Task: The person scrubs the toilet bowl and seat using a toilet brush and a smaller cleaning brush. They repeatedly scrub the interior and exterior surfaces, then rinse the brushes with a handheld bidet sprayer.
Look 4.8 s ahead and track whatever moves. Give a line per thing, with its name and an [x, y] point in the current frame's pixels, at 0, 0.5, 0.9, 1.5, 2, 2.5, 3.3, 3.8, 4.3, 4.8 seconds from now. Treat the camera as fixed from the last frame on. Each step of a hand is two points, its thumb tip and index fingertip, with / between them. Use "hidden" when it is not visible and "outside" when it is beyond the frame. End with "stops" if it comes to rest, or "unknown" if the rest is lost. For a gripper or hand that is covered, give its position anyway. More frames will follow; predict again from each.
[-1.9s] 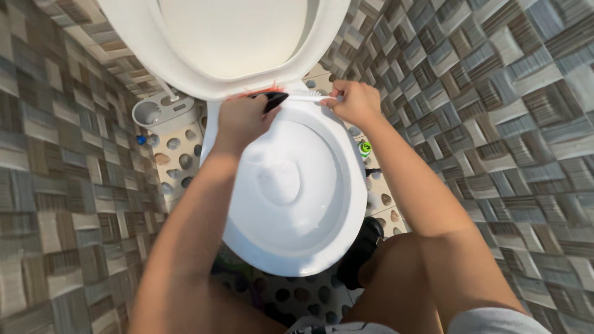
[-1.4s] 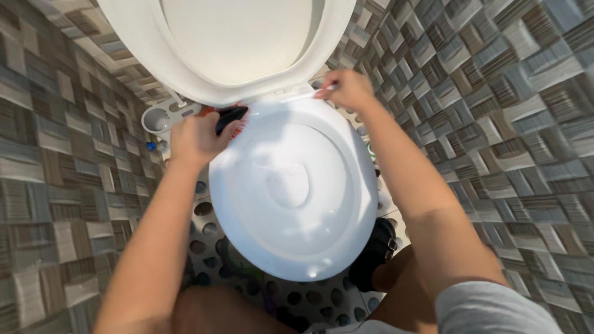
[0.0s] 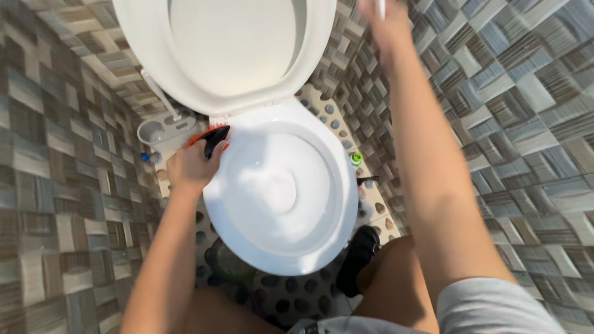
black scrub brush with orange bristles: [210, 138] [234, 221] [261, 250] [341, 258] [314, 260] [301, 276] [382, 207] [362, 201] [362, 190] [368, 189]
slim white cleaning brush: [381, 8] [356, 55] [314, 156] [317, 191] [349, 185] [370, 171] [356, 168] [320, 114] [316, 77] [322, 83]
left hand: [224, 143]/[206, 151] [253, 223]/[241, 218] [268, 252]/[256, 249] [352, 265]/[337, 269] [325, 262]/[309, 273] [318, 278]/[303, 270] [382, 213]/[374, 219] [363, 215]/[353, 212] [362, 203]/[357, 200] [368, 203]/[363, 200]
right hand: [362, 17]/[365, 15] [359, 60]/[356, 72] [332, 166]/[333, 173] [334, 196]/[329, 186] [366, 193]/[358, 184] [384, 186]/[380, 176] [369, 188]/[364, 174] [334, 131]/[329, 119] [324, 90]/[319, 78] [328, 95]/[324, 83]

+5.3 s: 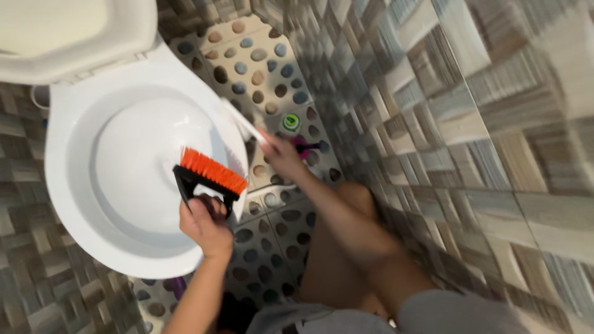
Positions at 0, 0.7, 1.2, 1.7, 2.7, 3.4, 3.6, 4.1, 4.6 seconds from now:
black scrub brush with orange bristles: [210, 178] [203, 180] [207, 186] [199, 189] [192, 237] [193, 232] [192, 234] [190, 233] [194, 223]
slim white cleaning brush: [245, 123] [247, 179] [237, 133] [235, 133] [241, 189] [228, 190] [218, 201] [236, 175] [234, 164]
left hand: [192, 200]/[203, 198] [176, 201]/[193, 208] [180, 203]/[198, 209] [182, 203]/[192, 208] [181, 236]/[178, 252] [177, 234]/[176, 251] [177, 236]/[176, 253] [175, 239]/[173, 256] [176, 231]/[176, 247]
right hand: [263, 147]/[257, 130] [251, 199]/[245, 187] [245, 164]/[240, 155] [243, 171]/[239, 148] [230, 235]/[240, 214] [223, 218]/[224, 199] [217, 215]/[221, 200] [234, 190]/[237, 184] [228, 182]/[230, 173]

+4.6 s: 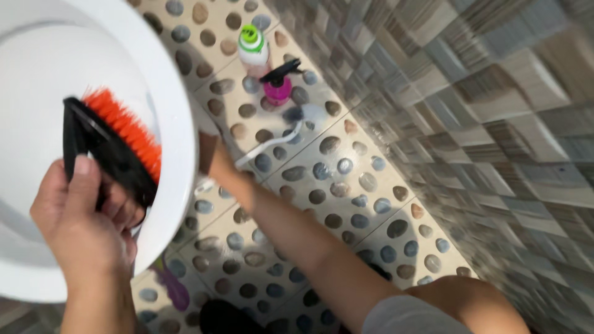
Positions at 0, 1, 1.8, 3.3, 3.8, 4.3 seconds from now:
black scrub brush with orange bristles: [115, 144] [113, 160] [68, 123] [208, 200] [188, 208] [172, 212]
slim white cleaning brush: [204, 121] hidden [42, 141] [16, 146] [143, 223] [159, 225]
left hand: [85, 160]/[96, 188] [83, 159]/[93, 192] [10, 99]/[59, 107] [32, 180]/[11, 163] [150, 236]/[154, 236] [169, 239]/[176, 240]
right hand: [205, 145]/[204, 133] [194, 192]/[201, 183] [126, 93]/[112, 80] [210, 209]/[212, 195] [194, 208]/[202, 198] [174, 223]/[181, 209]

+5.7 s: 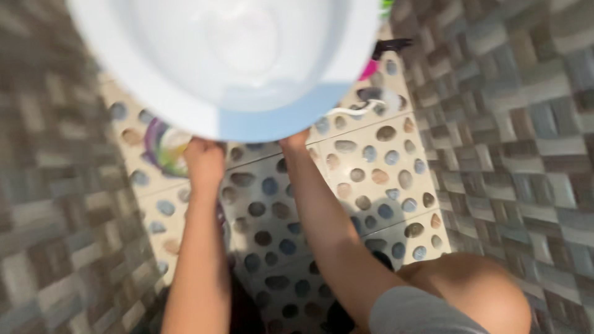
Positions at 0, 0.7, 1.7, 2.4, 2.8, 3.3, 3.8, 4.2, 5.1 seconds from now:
black scrub brush with orange bristles: hidden [304, 84] [316, 93] [352, 57] [190, 144] [261, 148] [354, 66] [344, 91] [340, 100]
slim white cleaning brush: hidden hidden hidden [67, 26] [90, 8] [92, 30] [82, 31] [74, 22] [81, 7]
left hand: [206, 135]/[210, 130] [218, 140]/[213, 132] [203, 134]/[193, 122] [104, 49]/[117, 52] [117, 41]/[117, 61] [137, 63]/[130, 69] [144, 53]/[110, 68] [155, 58]/[110, 67] [160, 53]/[116, 61]
right hand: [301, 111]/[297, 102] [312, 61]/[299, 74] [334, 36]/[314, 43] [367, 75]/[349, 105] [219, 116]/[208, 116] [286, 138]/[268, 131] [371, 66]/[351, 53] [373, 55]/[351, 53] [367, 35]/[354, 46]

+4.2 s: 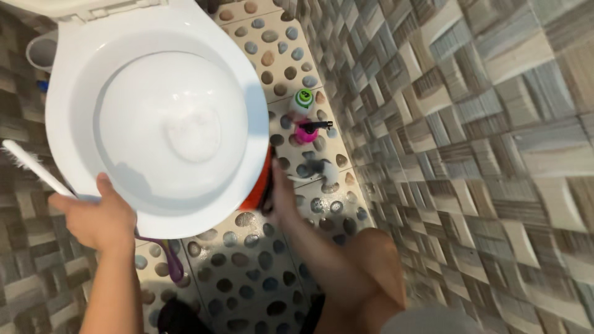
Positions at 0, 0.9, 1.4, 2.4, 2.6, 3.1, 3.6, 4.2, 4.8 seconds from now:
black scrub brush with orange bristles: [263, 182] [266, 184] [293, 131] [272, 61] [242, 2] [210, 8] hidden hidden [185, 44]
slim white cleaning brush: [40, 171] [45, 162] [44, 162] [72, 145] [153, 95] [190, 45] [189, 40] [189, 39] [176, 70]
left hand: [104, 181]/[68, 194] [107, 178]/[72, 191] [108, 178]/[72, 191] [103, 168]/[63, 164] [156, 124]/[140, 111] [189, 71]/[181, 63] [189, 67]/[179, 58] [192, 64]/[183, 58] [180, 96]/[173, 92]
right hand: [278, 157]/[270, 149] [278, 137]/[275, 140] [296, 130]/[294, 141] [269, 59]/[276, 74] [243, 7]/[250, 25] [215, 1]/[208, 23] [192, 2]/[188, 17] [191, 10]/[185, 23] [185, 11]/[177, 22]

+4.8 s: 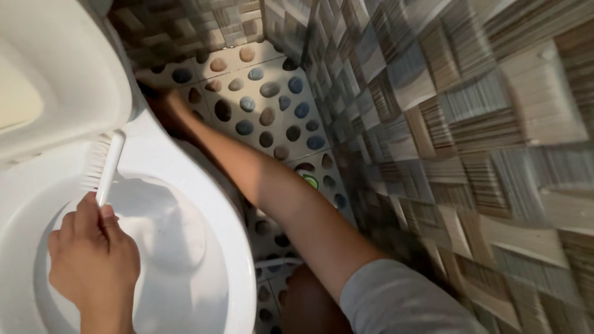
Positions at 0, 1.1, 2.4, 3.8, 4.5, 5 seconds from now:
black scrub brush with orange bristles: [148, 93] [184, 220] outside [31, 226] outside [40, 249]
slim white cleaning brush: [108, 173] [75, 210] outside outside outside outside
left hand: [105, 215]/[98, 204] [62, 249]/[56, 226] outside outside/[2, 171] outside/[14, 135] outside/[53, 212]
right hand: [152, 53]/[142, 62] [166, 238]/[187, 200] outside outside/[1, 302] outside/[10, 326] outside

